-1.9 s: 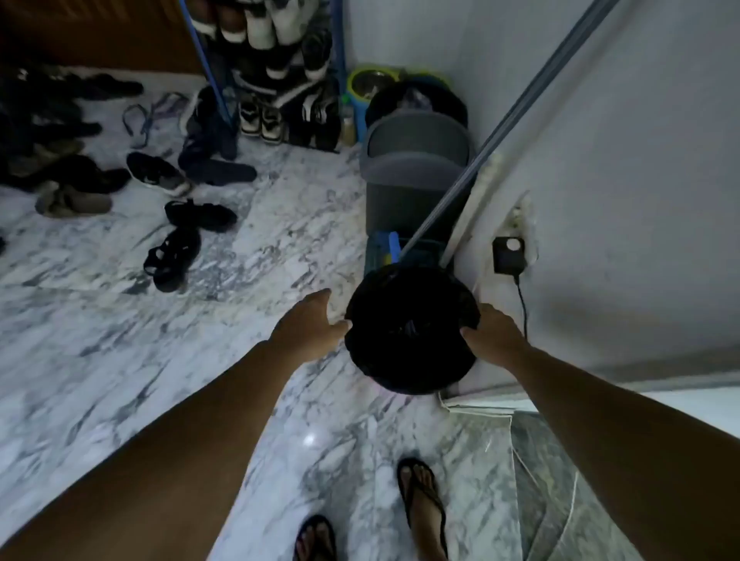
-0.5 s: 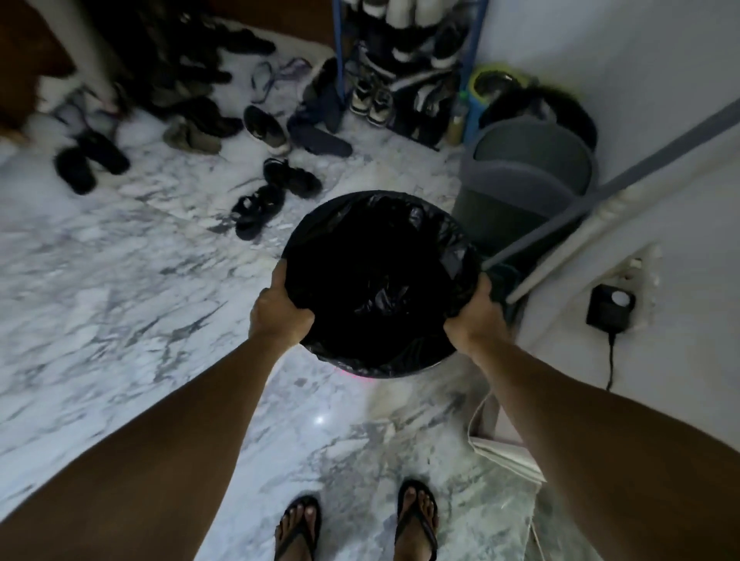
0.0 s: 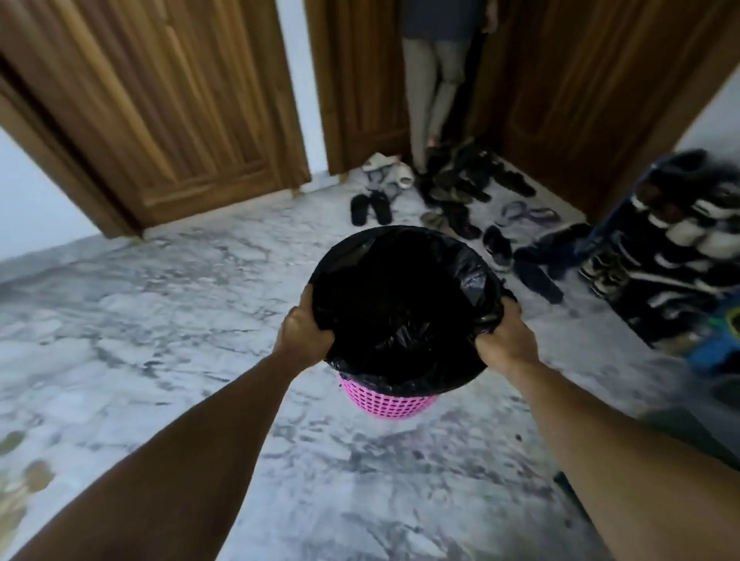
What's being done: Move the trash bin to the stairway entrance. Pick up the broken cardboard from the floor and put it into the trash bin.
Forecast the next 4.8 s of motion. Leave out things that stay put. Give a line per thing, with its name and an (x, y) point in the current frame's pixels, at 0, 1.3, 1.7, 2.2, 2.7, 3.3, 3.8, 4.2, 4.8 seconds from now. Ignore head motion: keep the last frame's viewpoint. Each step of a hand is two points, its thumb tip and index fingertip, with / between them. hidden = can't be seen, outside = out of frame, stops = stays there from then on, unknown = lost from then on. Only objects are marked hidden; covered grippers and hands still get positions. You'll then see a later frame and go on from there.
pink trash bin with black liner: (405, 318) outside outside outside outside outside outside stops
left hand: (329, 331)/(314, 280) outside outside outside outside outside outside outside outside
right hand: (480, 334)/(498, 298) outside outside outside outside outside outside outside (16, 473)/(4, 477)

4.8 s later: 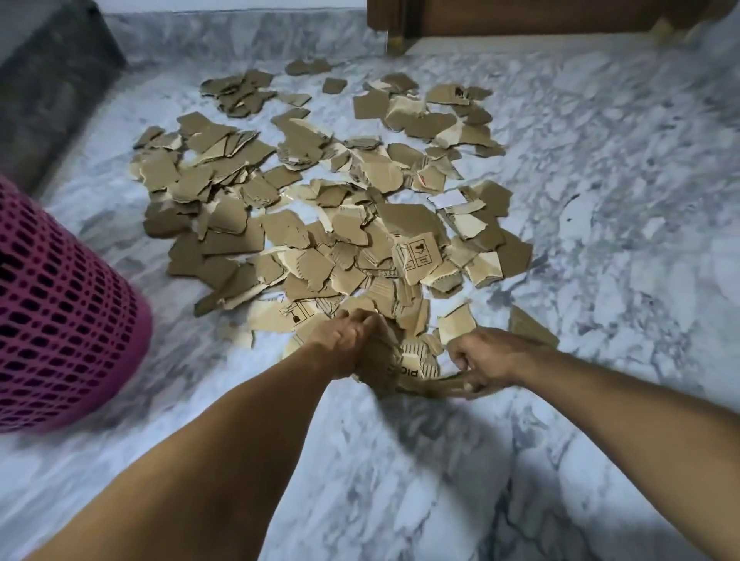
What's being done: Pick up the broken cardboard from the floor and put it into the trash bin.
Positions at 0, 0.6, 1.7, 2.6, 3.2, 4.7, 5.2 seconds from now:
bunch of cardboard scraps with large piece and red label: (410, 226) (411, 223) (400, 262) (457, 256) (450, 274) (404, 246) (343, 139)
narrow bunch of cardboard scraps: hidden (289, 270) (294, 254) (321, 267) (331, 311) (313, 249) (193, 140)
bunch of cardboard scraps with PICO print: (399, 361) (381, 351) stops
left hand: (352, 367)/(380, 323) (312, 303)/(269, 263) (296, 229)/(248, 264) (327, 271)/(319, 265) (295, 309)/(275, 331) (325, 242)/(296, 244) (208, 132)/(168, 111)
right hand: (470, 382)/(466, 369) (407, 267)/(408, 257) (383, 254)/(402, 222) (440, 248)/(432, 223) (441, 222)/(482, 215) (397, 238)/(420, 221) (318, 115)/(353, 92)

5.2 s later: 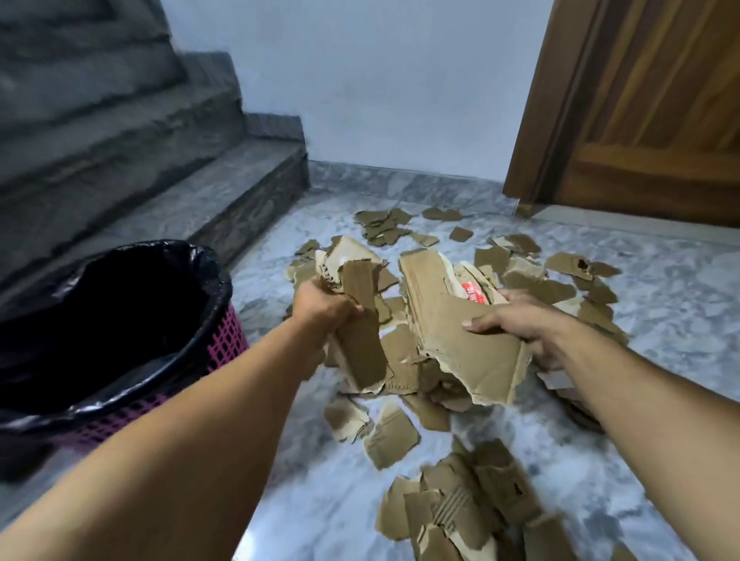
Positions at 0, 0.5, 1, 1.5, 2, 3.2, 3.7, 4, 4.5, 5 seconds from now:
bunch of cardboard scraps with large piece and red label: (465, 326) (255, 248) (147, 347) hidden hidden hidden hidden hidden hidden hidden
narrow bunch of cardboard scraps: (353, 312) (114, 257) (103, 367) hidden hidden hidden hidden hidden hidden hidden
bunch of cardboard scraps with PICO print: (445, 515) (445, 515) (445, 515) (445, 515) (445, 515) (408, 445) (393, 405) (394, 418) (381, 396) (320, 296)
bunch of cardboard scraps with striped print: hidden hidden hidden (460, 497) (483, 481) (467, 414) (451, 381) (443, 389) (449, 383) (412, 306)
left hand: (365, 308)/(344, 292) (132, 254)/(105, 234) (108, 335)/(81, 346) (214, 284)/(205, 291) (429, 496)/(412, 439) (390, 429)/(386, 408) (394, 385)/(342, 377) (409, 391)/(370, 382) (387, 375)/(374, 360) (343, 286)/(319, 277)
right hand: (452, 322)/(483, 290) (240, 252)/(274, 228) (142, 285)/(162, 285) (310, 298)/(313, 303) (489, 506)/(499, 462) (465, 417)/(491, 397) (444, 375)/(478, 353) (429, 386)/(463, 362) (436, 378)/(465, 357) (414, 304)/(435, 281)

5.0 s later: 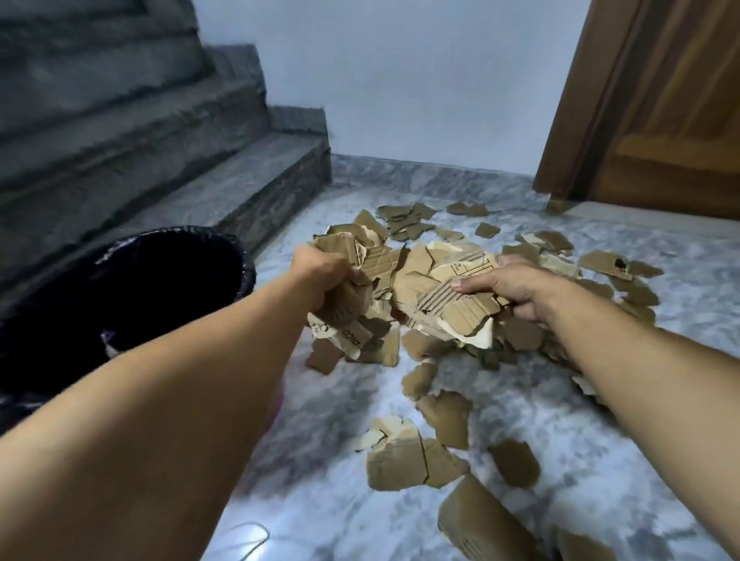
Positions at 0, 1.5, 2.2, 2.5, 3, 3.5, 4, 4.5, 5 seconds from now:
bunch of small cardboard scraps: (410, 449) (410, 449) (422, 443) (431, 441) (438, 425) (456, 435) (451, 434) (422, 387) (422, 408)
stack of flat cardboard scraps: (486, 523) (486, 523) (484, 520) (480, 494) (507, 463) (548, 550) (548, 503) (500, 430) (473, 489)
left hand: (370, 274)/(344, 264) (285, 272)/(273, 269) (415, 480)/(405, 418) (410, 474)/(408, 424) (422, 432)/(425, 410) (435, 470)/(476, 421) (437, 449)/(448, 424) (421, 395)/(411, 377) (417, 424)/(410, 384)
right hand: (448, 293)/(467, 272) (365, 290)/(365, 295) (479, 536)/(494, 488) (498, 515)/(493, 461) (521, 481)/(521, 441) (577, 550)/(543, 511) (558, 528)/(561, 492) (500, 449)/(508, 426) (495, 499)/(482, 467)

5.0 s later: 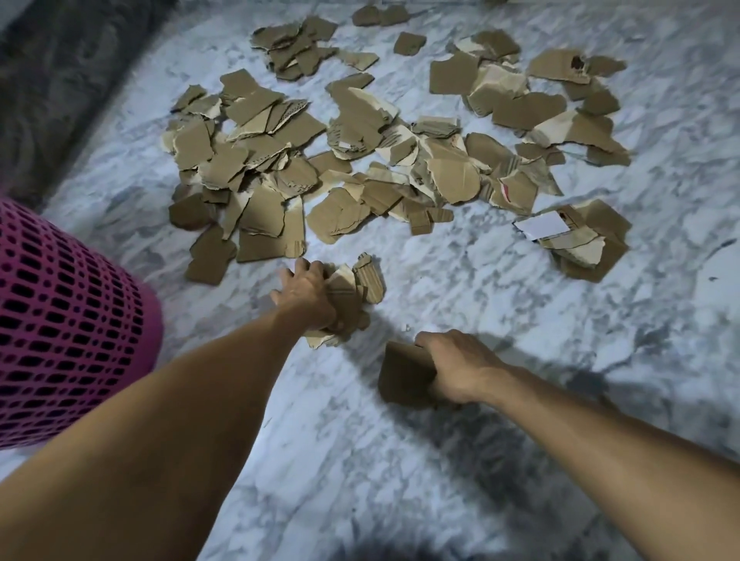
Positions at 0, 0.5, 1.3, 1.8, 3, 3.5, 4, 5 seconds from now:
bunch of small cardboard scraps: (345, 301) (379, 268) (367, 210) (380, 222) outside outside hidden hidden
stack of flat cardboard scraps: (410, 374) (521, 248) (530, 210) (477, 221) outside outside hidden hidden
oblong cardboard scrap: (626, 456) (626, 456) (626, 456) (626, 456) (626, 456) (626, 456) (626, 456) (587, 376)
left hand: (338, 322)/(325, 276) (377, 291)/(367, 265) (377, 221)/(336, 192) (390, 242)/(379, 209) outside outside (177, 189)/(160, 175) (449, 330)/(440, 297)
right hand: (431, 384)/(416, 353) (512, 262)/(520, 245) (508, 224)/(550, 201) (462, 229)/(476, 207) outside outside (328, 189)/(336, 195) (593, 397)/(595, 367)

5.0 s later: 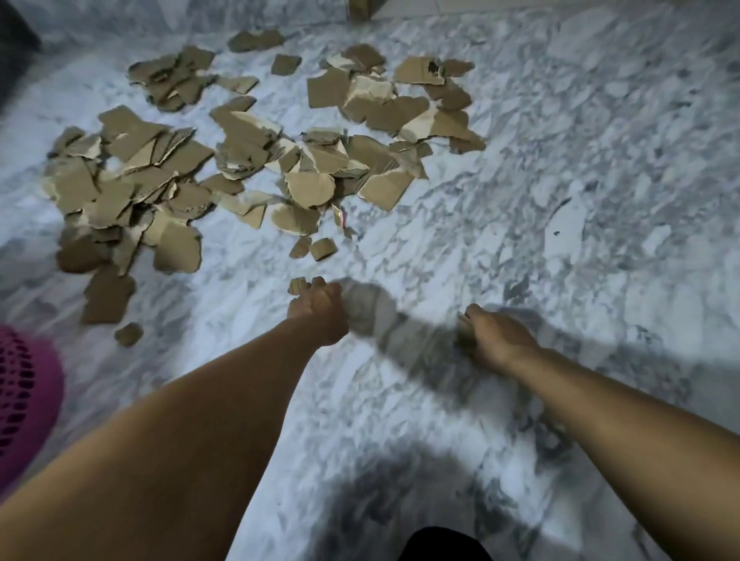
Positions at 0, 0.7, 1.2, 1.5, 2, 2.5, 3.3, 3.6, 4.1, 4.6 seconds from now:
oblong cardboard scrap: (466, 333) (307, 187) (263, 218) (284, 253) stops
loose heap of cardboard scraps: (306, 185) (306, 185) (281, 176) (282, 178) (230, 184) (211, 190) (249, 189) (268, 179) (299, 180) (277, 183)
left hand: (346, 319)/(336, 291) (230, 266)/(155, 241) (182, 274)/(117, 253) (188, 278)/(118, 254) (184, 274)/(114, 255) (187, 246)/(110, 230) (209, 229)/(146, 235) (237, 209)/(183, 232) (249, 196)/(193, 219) (241, 189)/(187, 214)
right hand: (471, 350)/(471, 324) (317, 205)/(323, 196) (273, 221)/(257, 189) (268, 184)/(315, 162) (229, 225)/(264, 172) (234, 222)/(269, 172) (299, 169)/(312, 165) (395, 126)/(423, 112) (347, 146)/(379, 141) (300, 165)/(348, 152)

